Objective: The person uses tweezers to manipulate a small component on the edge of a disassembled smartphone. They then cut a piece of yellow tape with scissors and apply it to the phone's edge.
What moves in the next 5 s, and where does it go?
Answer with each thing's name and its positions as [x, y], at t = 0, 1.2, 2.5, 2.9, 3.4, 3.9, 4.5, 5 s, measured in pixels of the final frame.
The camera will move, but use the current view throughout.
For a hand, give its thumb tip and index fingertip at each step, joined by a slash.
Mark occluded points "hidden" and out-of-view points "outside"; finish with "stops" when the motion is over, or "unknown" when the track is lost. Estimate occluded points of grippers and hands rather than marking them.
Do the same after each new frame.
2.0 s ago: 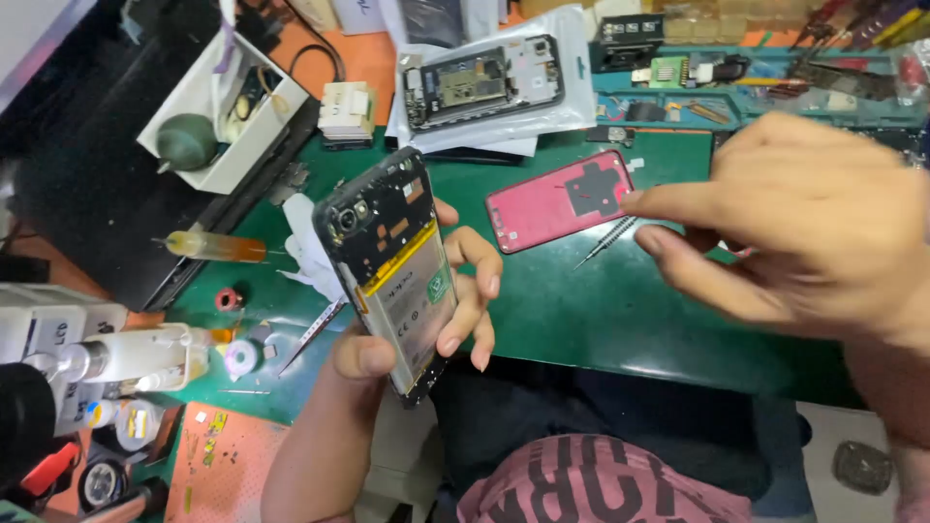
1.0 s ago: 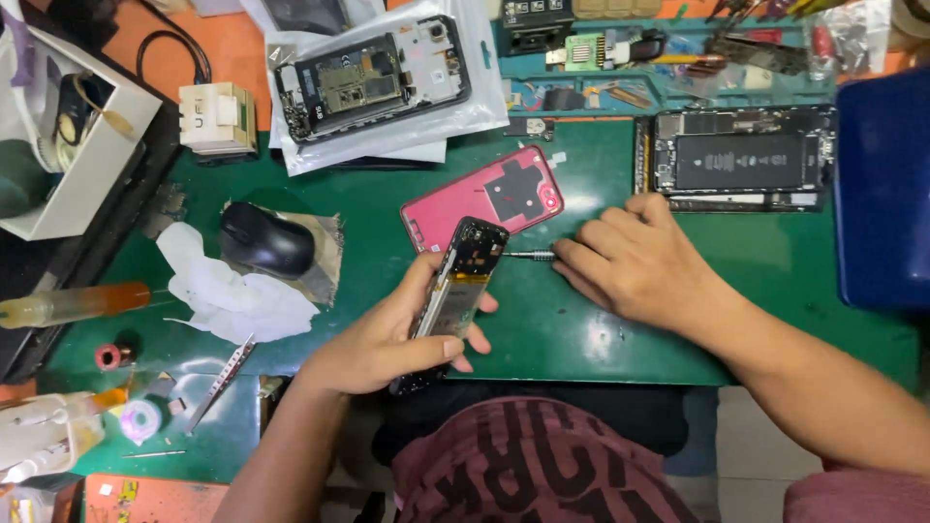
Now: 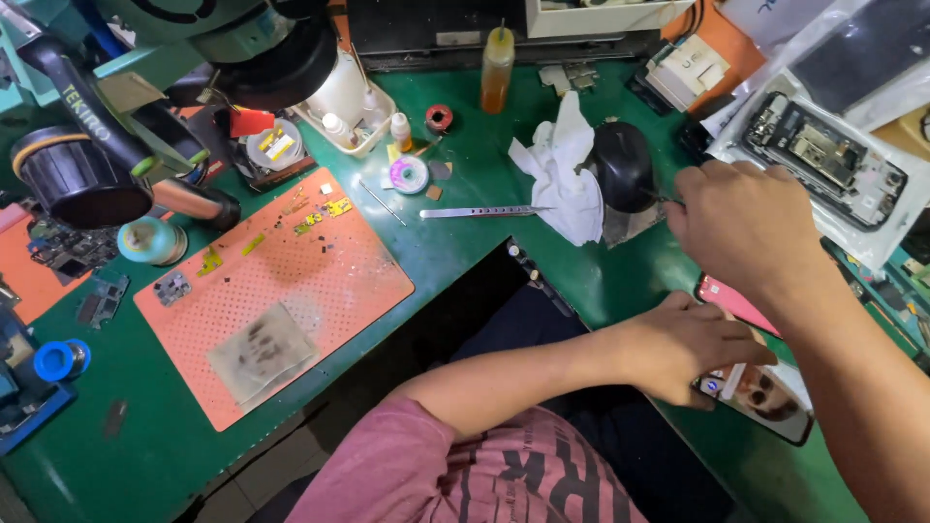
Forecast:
black smartphone with back removed: [748, 392] [765, 400] [777, 369] [820, 380] [835, 367] stops
red-capped precision screwdriver: [670, 200] [694, 172] stops
metal tweezers: [484, 212] outside [829, 450] [825, 446] outside [828, 507] stops
crumpled white tissue: [561, 174] [702, 277] [682, 188] [694, 184] stops
left hand: [707, 411]/[770, 358] [739, 399]/[730, 406] [726, 245]/[731, 219] [831, 399]/[835, 381] [832, 370]/[823, 365] [820, 374]/[824, 364] stops
right hand: [670, 210]/[698, 203] outside [841, 421]/[843, 422] [834, 418]/[853, 418] [819, 500]/[838, 452] [806, 450]/[824, 438] stops

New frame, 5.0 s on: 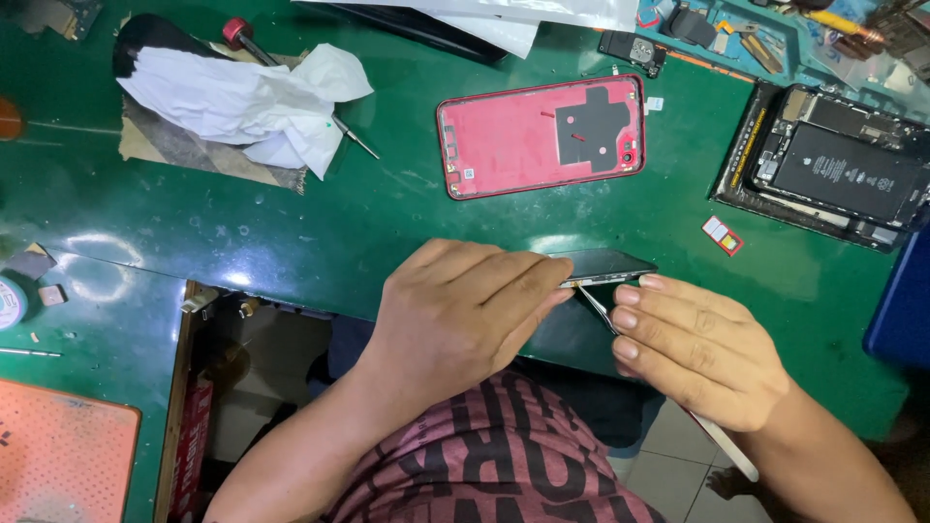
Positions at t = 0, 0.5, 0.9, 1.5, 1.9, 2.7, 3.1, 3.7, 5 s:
black smartphone with back removed: [575, 267] [580, 265] [582, 265] [583, 265] [591, 267] [602, 267] [605, 269] [605, 272] [563, 269]
left hand: [569, 286]/[564, 270] [571, 284]/[566, 269] [573, 286]/[568, 270] [567, 288]/[566, 278] [551, 264]/[521, 299] [551, 257]/[505, 280] [556, 257]/[512, 274] [555, 262]/[513, 280] [550, 307]/[559, 306]

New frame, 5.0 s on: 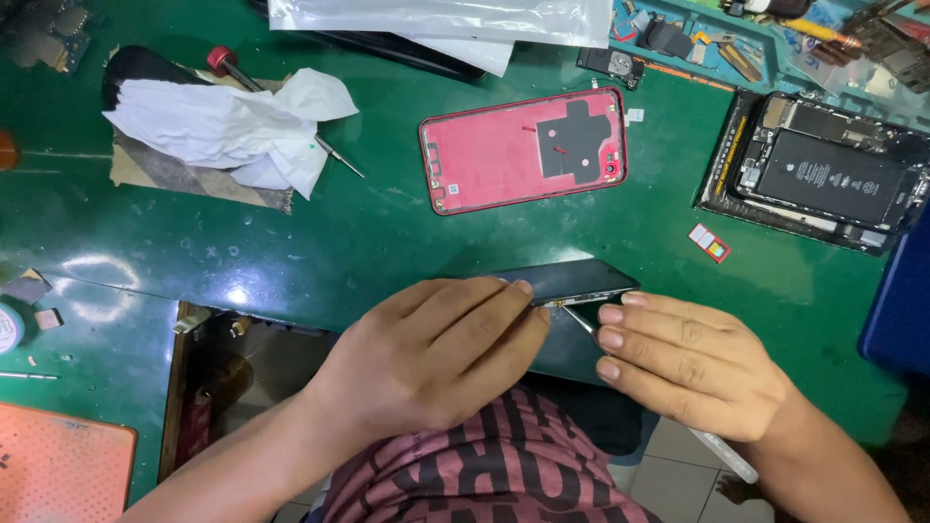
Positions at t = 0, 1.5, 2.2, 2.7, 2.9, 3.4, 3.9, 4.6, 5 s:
metal tweezers: [661, 398] [662, 399] [679, 403] [679, 402] [678, 401] [672, 402] stops
left hand: [528, 321]/[537, 321] [539, 327]/[555, 316] [544, 327]/[560, 312] [543, 330]/[561, 315] [543, 330]/[555, 318] stops
right hand: [611, 371]/[602, 367] [615, 374]/[603, 367] [622, 375]/[623, 364] [620, 377]/[619, 365] [617, 376]/[616, 366] stops

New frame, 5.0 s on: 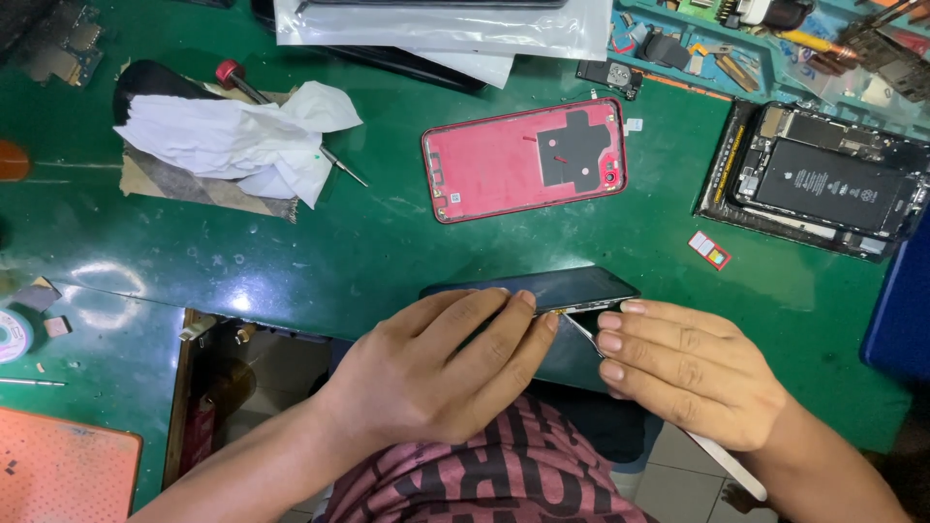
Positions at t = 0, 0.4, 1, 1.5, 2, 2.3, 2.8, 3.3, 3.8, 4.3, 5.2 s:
black smartphone with back removed: [538, 289] [536, 288] [528, 303] [527, 311] [536, 296] [533, 296] [532, 294] [530, 293] [532, 294] [524, 311] [543, 305]
metal tweezers: [664, 408] [667, 409] [763, 398] [736, 417] [667, 419] [663, 415] [661, 414] [659, 414] [659, 414] [770, 378] [889, 359]
left hand: [527, 335]/[547, 324] [527, 337]/[545, 325] [535, 350]/[531, 356] [525, 363]/[531, 364] [522, 338]/[542, 324] [522, 335]/[539, 321] [520, 337]/[540, 323] [523, 333]/[538, 323] [520, 337]/[540, 323] [523, 354]/[529, 360] [503, 330]/[525, 318]
right hand: [610, 382]/[607, 370] [610, 382]/[611, 371] [723, 401]/[692, 368] [681, 410]/[665, 381] [615, 392]/[609, 382] [613, 389]/[605, 382] [620, 389]/[604, 380] [618, 391]/[603, 382] [618, 388]/[603, 380] [751, 382]/[728, 347] [858, 350]/[853, 336]

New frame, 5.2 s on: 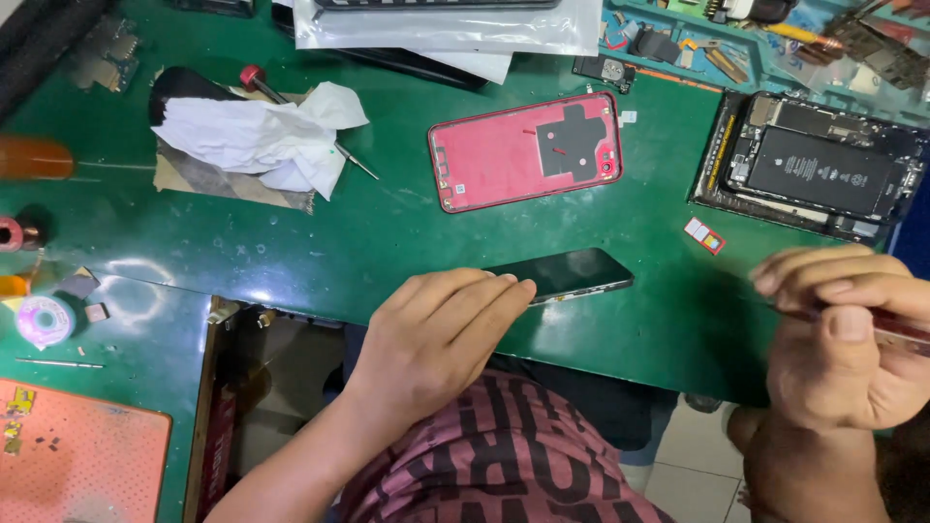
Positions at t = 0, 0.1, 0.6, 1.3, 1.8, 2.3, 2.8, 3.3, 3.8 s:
black smartphone with back removed: [545, 279] [544, 281] [541, 301] [576, 333] [581, 336] [493, 270] [467, 257] [508, 263] [526, 304]
metal tweezers: [869, 323] [847, 324] [735, 308] [727, 303] stops
left hand: [508, 302]/[528, 291] [502, 302]/[525, 291] [508, 311]/[517, 304] [548, 352]/[560, 328] [534, 344]/[572, 330] [450, 281]/[450, 213] [439, 264]/[445, 199] [452, 289]/[442, 223] [459, 307]/[546, 300]
right hand: [840, 315]/[837, 304] [803, 316]/[815, 306] [740, 312]/[742, 295] [746, 314]/[746, 302] [743, 313]/[743, 301] [744, 312]/[742, 300] [743, 309]/[745, 293] [742, 310]/[743, 296] [739, 312]/[739, 300]

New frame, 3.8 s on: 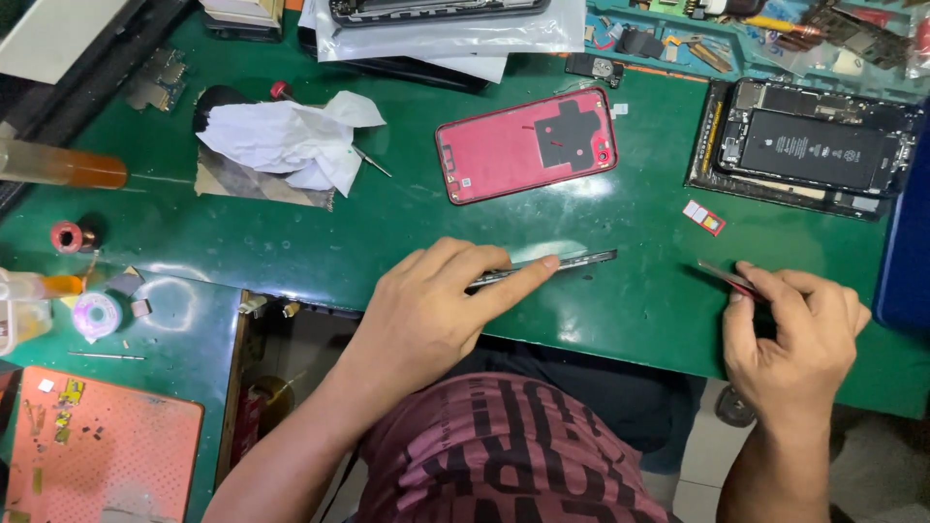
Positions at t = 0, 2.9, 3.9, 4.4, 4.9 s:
metal tweezers: [734, 280] [753, 278] stops
left hand: [469, 275]/[548, 259] [548, 334]/[564, 321] [516, 309]/[529, 296] [503, 312]/[517, 298] [488, 339]/[502, 326]
right hand: [746, 285]/[743, 272] outside [703, 336]/[697, 323] [690, 333]/[685, 317] [776, 354]/[764, 331]

